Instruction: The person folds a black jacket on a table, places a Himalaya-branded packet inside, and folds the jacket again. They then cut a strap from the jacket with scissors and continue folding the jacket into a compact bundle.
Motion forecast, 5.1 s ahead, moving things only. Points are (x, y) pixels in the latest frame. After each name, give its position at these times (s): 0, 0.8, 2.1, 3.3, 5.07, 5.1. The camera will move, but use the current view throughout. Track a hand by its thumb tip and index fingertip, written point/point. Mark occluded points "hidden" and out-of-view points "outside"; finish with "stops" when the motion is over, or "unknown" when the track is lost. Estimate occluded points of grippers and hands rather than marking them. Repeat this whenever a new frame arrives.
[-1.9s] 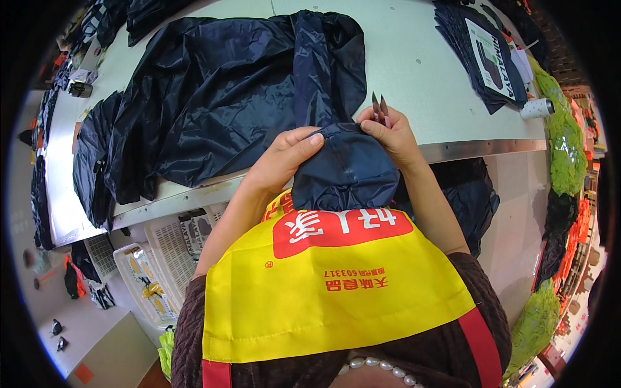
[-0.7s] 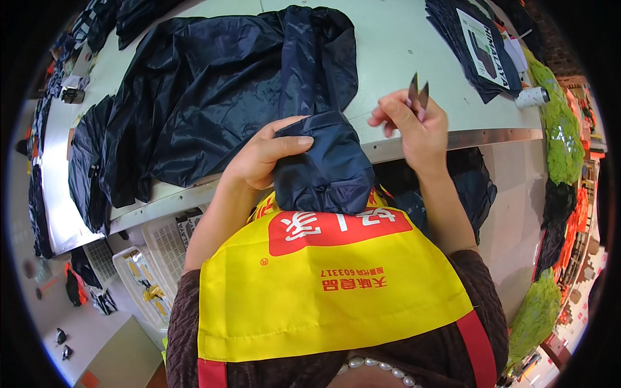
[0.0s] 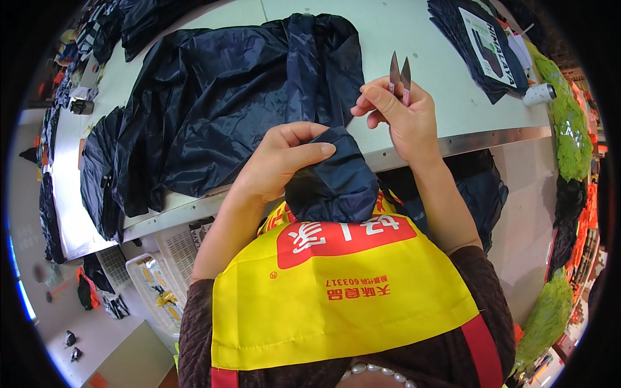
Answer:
black rain jacket: (247, 112) (260, 110) (255, 94) (252, 120) (246, 105) (246, 104)
small pink thread scissors: (400, 81) (377, 143) hidden (330, 72) hidden hidden
left hand: (330, 148)/(335, 137) (336, 159)/(346, 147) (265, 158)/(257, 157) (245, 44)/(237, 36) (293, 151)/(291, 150) (292, 155)/(290, 154)
right hand: (370, 94)/(363, 95) (375, 155)/(380, 144) (293, 204)/(308, 184) (292, 94)/(306, 82) (445, 49)/(445, 44) (435, 45)/(434, 39)

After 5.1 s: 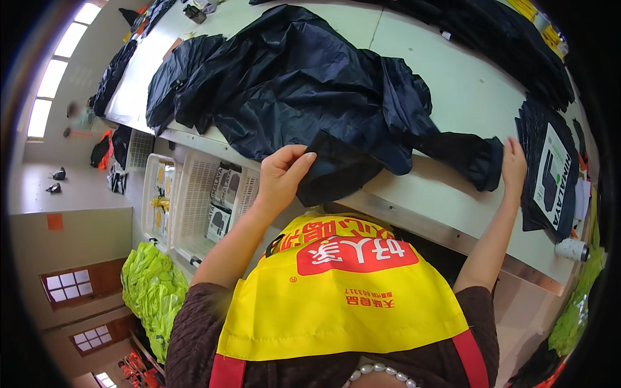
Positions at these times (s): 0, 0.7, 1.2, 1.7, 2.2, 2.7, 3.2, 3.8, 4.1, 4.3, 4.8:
black rain jacket: (306, 100) (246, 107) (179, 135) (139, 213) (288, 48) (350, 70) (325, 69) (283, 75) (326, 85) (338, 94) (341, 92)
left hand: (308, 158)/(308, 156) (308, 154)/(308, 127) (175, 199)/(175, 189) (71, 202)/(75, 199) outside (252, 105)/(239, 116) (254, 89)/(239, 85) (160, 38)/(158, 35) (289, 110)/(292, 101) (330, 142)/(328, 122) (351, 107)/(354, 113)
right hand: (502, 141)/(505, 136) (282, 227)/(284, 216) (353, 80)/(346, 45) (269, 178)/(269, 170) outside (370, 163)/(395, 135) (361, 143)/(368, 135) (421, 129)/(401, 128) (395, 153)/(394, 157) (364, 127)/(386, 122) (371, 118)/(371, 119)

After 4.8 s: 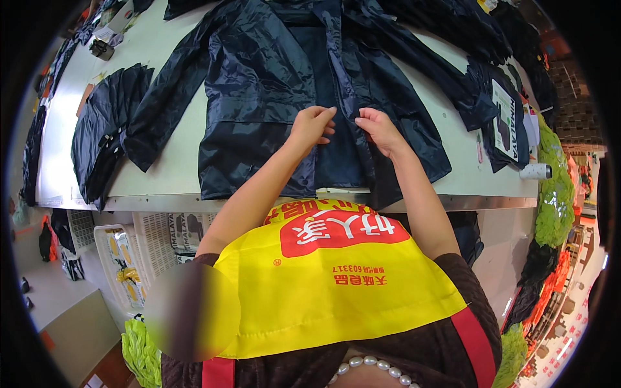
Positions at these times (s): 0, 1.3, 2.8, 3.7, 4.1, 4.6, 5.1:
black rain jacket: (315, 97) (321, 103) (314, 107) (313, 106) (308, 103) (304, 105) (307, 99)
left hand: (335, 112)/(334, 117) (347, 100)/(349, 107) (345, 142)/(337, 154) (363, 131)/(348, 136) (313, 173)/(300, 163) (326, 186)/(317, 186) (319, 136)/(328, 144)
right hand: (354, 118)/(352, 120) (359, 117)/(360, 114) (343, 166)/(353, 167) (358, 141)/(353, 145) (330, 147)/(326, 153) (323, 140)/(323, 134) (331, 142)/(329, 133)

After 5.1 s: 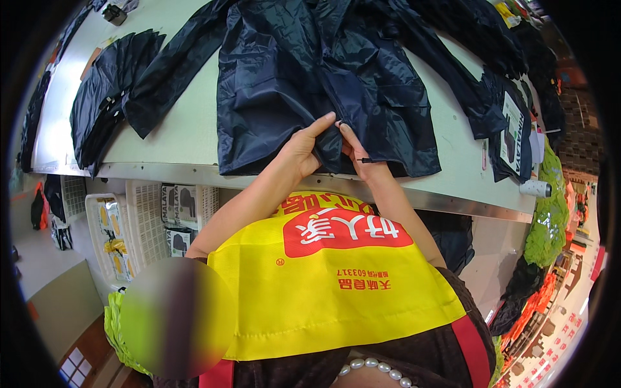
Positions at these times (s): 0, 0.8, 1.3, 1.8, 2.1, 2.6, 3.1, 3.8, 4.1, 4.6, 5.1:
black rain jacket: (322, 80) (328, 85) (328, 87) (328, 87) (328, 86) (327, 86) (331, 53) (299, 50) (288, 55) (299, 96) (302, 89)
left hand: (329, 118)/(337, 127) (343, 124)/(347, 128) (346, 127)/(349, 132) (345, 125)/(349, 128) (345, 132)/(347, 137) (339, 138)/(341, 141) (330, 144)/(330, 144) (223, 110)/(223, 109) (182, 78)/(173, 77) (187, 117)/(189, 107) (203, 95)/(194, 98)
right hand: (341, 126)/(340, 116) (351, 135)/(359, 124) (354, 133)/(361, 128) (354, 134)/(355, 123) (353, 133)/(359, 128) (340, 171)/(343, 162) (343, 138)/(345, 139) (481, 98)/(485, 78) (434, 226)/(431, 216) (372, 72)/(371, 70) (375, 58)/(384, 59)

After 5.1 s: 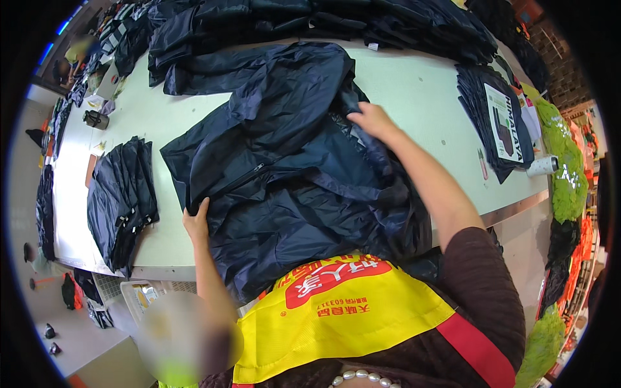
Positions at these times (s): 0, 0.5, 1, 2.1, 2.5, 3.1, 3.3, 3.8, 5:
black rain jacket: (291, 173) (316, 182) (298, 181) (307, 182) (308, 169) (312, 174) (314, 174) (320, 173) (300, 175)
left hand: (205, 201)/(198, 203) (195, 212)/(192, 212) (198, 214)/(198, 209) (198, 215)/(197, 208) (191, 213)/(186, 208) (329, 152)/(325, 140) (337, 162)/(338, 157) (342, 153)/(341, 149) (304, 166)/(293, 159)
right hand: (348, 116)/(358, 111) (447, 116)/(451, 113) (303, 190)/(299, 179) (260, 190)/(262, 189) (411, 126)/(415, 127) (391, 134)/(388, 132) (397, 140)/(396, 137) (406, 145)/(406, 140) (336, 152)/(337, 141)

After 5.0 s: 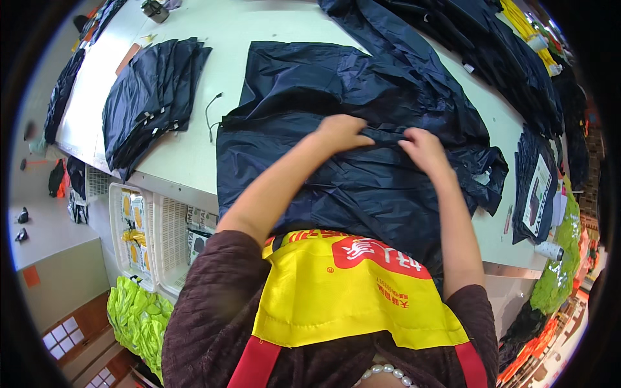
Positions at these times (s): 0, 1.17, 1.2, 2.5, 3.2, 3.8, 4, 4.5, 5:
black rain jacket: (349, 145) (334, 137) (335, 138) (345, 136) (357, 148) (372, 143) (356, 129) (344, 172) (211, 237)
left hand: (369, 140)/(358, 129) (229, 116)/(229, 110) (229, 117)/(230, 112) (231, 115)/(217, 117) (289, 112)/(283, 94) (453, 233)/(464, 203) (435, 211)/(443, 195) (399, 376)/(429, 311) (88, 298)/(80, 292)
right hand: (403, 143)/(407, 133) (331, 130)/(337, 121) (331, 130)/(336, 121) (330, 124)/(336, 119) (520, 269)/(524, 257) unknown

